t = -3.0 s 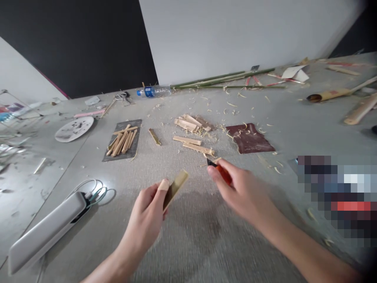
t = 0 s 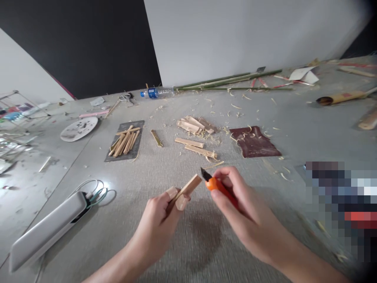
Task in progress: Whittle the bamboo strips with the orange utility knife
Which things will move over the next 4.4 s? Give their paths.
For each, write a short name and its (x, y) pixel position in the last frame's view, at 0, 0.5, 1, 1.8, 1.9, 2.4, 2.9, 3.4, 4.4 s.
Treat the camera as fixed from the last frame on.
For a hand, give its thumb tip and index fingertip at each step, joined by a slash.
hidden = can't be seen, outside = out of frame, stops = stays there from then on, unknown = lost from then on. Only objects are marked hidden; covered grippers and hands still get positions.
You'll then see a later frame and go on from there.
orange utility knife: (221, 191) (211, 196) (222, 175) (217, 179) (214, 184) (215, 196) (211, 197) (204, 186) (215, 193)
flat bamboo strip: (184, 194) (179, 191) (177, 188) (179, 194) (181, 195) (178, 191) (179, 192) (177, 186) (177, 192)
left hand: (188, 198)/(182, 215) (179, 196)/(175, 209) (173, 199)/(175, 210) (184, 191)/(187, 199) (186, 194)/(186, 206) (182, 195)/(179, 206) (177, 198)/(179, 205) (173, 194)/(174, 203) (181, 192)/(187, 203)
right hand: (213, 189)/(212, 184) (202, 199)/(204, 195) (219, 173)/(222, 169) (211, 178)/(211, 186) (207, 183)/(206, 187) (202, 197)/(202, 187) (201, 202)/(197, 190) (202, 186)/(202, 178) (203, 194)/(206, 196)

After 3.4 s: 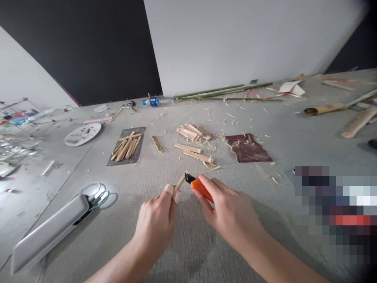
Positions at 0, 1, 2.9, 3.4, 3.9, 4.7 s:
orange utility knife: (201, 189) (211, 194) (218, 194) (219, 193) (227, 195) (222, 201)
flat bamboo strip: (176, 189) (177, 194) (189, 213) (189, 213) (189, 213) (191, 217)
left hand: (172, 196)/(174, 205) (180, 194)/(185, 205) unknown
right hand: (199, 188)/(199, 181) (200, 195)/(203, 198) (212, 178)/(212, 194) (211, 179)/(209, 189) (220, 173)/(217, 170) (206, 199)/(201, 188)

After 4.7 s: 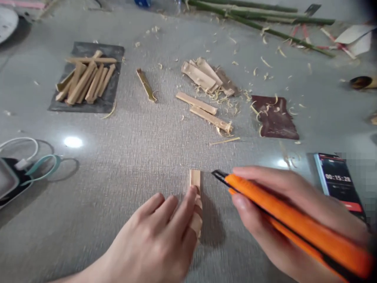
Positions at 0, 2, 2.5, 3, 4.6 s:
orange utility knife: (283, 215) (237, 202) (235, 199) (239, 198) hidden
flat bamboo strip: (196, 200) (198, 196) (198, 195) (198, 194) (189, 185)
left hand: (190, 224)/(193, 215) (184, 212)/(197, 192) unknown
right hand: (237, 195)/(232, 177) (212, 196)/(211, 178) (216, 196)/(211, 176) (220, 192)/(215, 178) unknown

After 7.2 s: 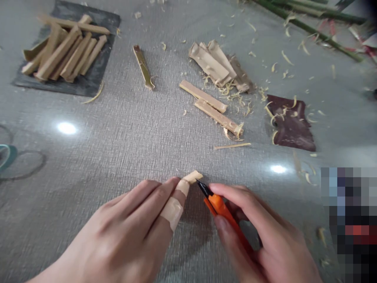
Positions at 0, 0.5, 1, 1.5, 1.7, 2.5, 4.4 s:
orange utility knife: (224, 216) (224, 215) (247, 223) (287, 216) (279, 224) (270, 228) (251, 229)
flat bamboo strip: (187, 181) (188, 181) (183, 191) (184, 188) (184, 188) (184, 186) hidden
right hand: (220, 216)/(208, 193) (220, 216)/(208, 193) (250, 208)/(245, 188) (259, 196)/(248, 167) (239, 227)/(237, 186) (228, 221)/(224, 191) (227, 215)/(213, 192)

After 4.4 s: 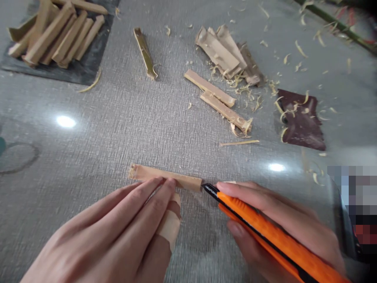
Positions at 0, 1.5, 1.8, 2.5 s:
orange utility knife: (262, 233) (258, 237) (256, 237) (256, 242)
flat bamboo strip: hidden (186, 206) (211, 218) (176, 174)
right hand: (234, 216)/(221, 192) (229, 217)/(218, 194) (229, 222)/(218, 196) (231, 228)/(217, 205)

